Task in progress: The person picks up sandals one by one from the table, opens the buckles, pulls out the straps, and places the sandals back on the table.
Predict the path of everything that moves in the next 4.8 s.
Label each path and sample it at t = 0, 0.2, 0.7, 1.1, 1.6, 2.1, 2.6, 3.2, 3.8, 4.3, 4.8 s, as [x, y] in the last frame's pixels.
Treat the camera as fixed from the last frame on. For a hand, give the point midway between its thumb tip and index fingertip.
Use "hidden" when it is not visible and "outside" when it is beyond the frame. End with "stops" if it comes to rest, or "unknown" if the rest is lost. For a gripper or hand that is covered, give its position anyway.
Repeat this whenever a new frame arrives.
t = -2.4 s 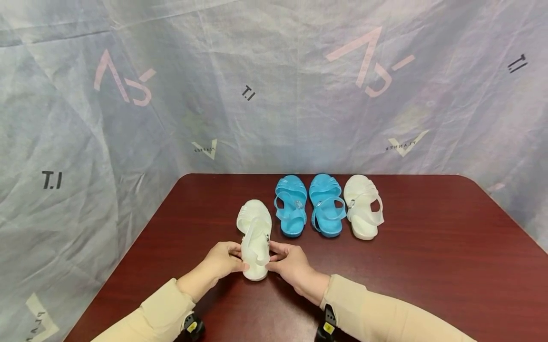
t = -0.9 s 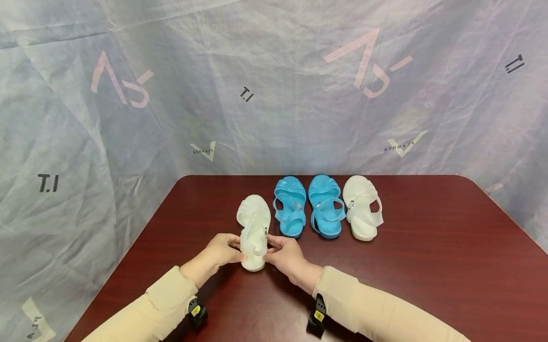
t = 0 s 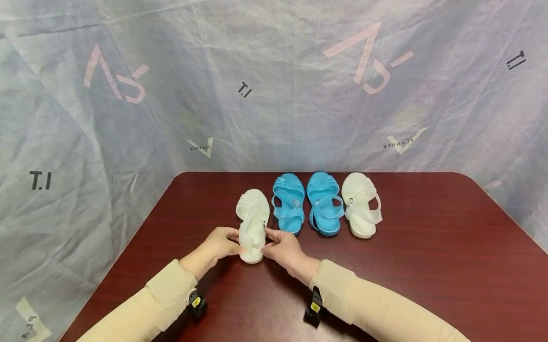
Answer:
white jelly sandal: [253, 225] [252, 224] [253, 223] [253, 221] [253, 219] [254, 218] [254, 217] [254, 215] [255, 212] [254, 208] [255, 206]
left hand: [244, 245] [244, 244] [245, 242] [245, 241] [245, 238] [245, 236] [244, 239] [245, 239] [245, 234] [246, 231] [245, 228]
right hand: [264, 241] [263, 239] [264, 238] [263, 236] [263, 233] [264, 233] [260, 241] [262, 239] [262, 234] [263, 230] [262, 226]

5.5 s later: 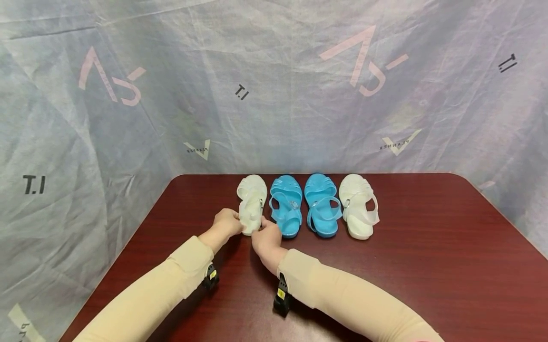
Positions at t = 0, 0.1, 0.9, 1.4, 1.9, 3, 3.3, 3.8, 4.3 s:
left hand: [243, 225] [243, 224] [242, 223] [243, 210] [243, 206] [248, 192] [253, 194] [260, 197] [267, 195]
right hand: [259, 223] [258, 223] [257, 221] [257, 209] [257, 203] [268, 185] [273, 184] [278, 185] [283, 187]

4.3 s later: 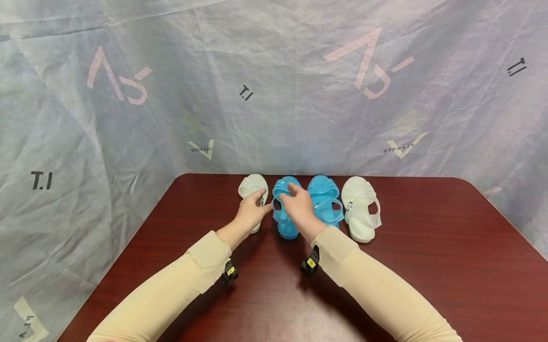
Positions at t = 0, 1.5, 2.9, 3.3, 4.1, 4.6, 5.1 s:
left hand: [269, 196] [281, 201] [279, 209] [278, 211] [282, 217] stops
right hand: [285, 187] [301, 190] [299, 201] [300, 205] [298, 210] unknown

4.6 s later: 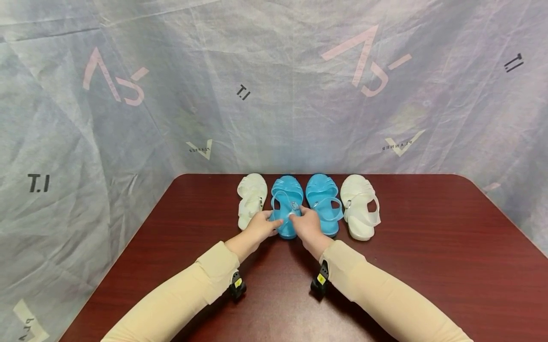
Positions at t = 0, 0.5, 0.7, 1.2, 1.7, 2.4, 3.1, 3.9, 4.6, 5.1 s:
blue jelly sandal: [287, 207] [286, 209] [286, 210] [286, 210] [286, 210] [285, 214] [285, 216] [285, 218] stops
left hand: [282, 216] [282, 219] [282, 221] [281, 221] [281, 222] [281, 225] [280, 228] [280, 232] stops

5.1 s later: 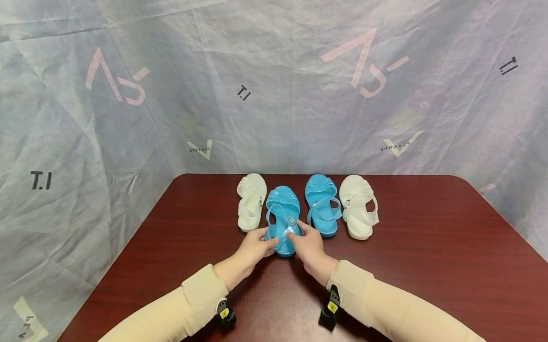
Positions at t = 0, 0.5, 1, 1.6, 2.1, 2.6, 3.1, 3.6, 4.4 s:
blue jelly sandal: [283, 221] [282, 224] [283, 225] [283, 227] [282, 229] stops
left hand: [278, 235] [277, 238] [277, 240] [277, 242] [278, 244] [278, 245] [277, 245] [276, 229] [290, 229]
right hand: [293, 227] [293, 230] [292, 231] [293, 234] [292, 235] [292, 237] [293, 239] [296, 239] [298, 240]

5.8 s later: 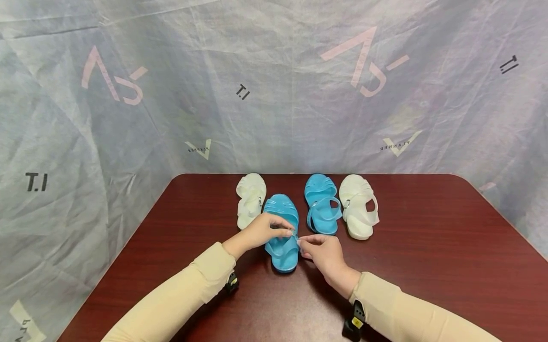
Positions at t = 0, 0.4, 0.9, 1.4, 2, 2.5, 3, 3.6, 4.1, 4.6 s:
right hand: [299, 241] [299, 241] [298, 238] [300, 244] [300, 242] [299, 241] [300, 233] stops

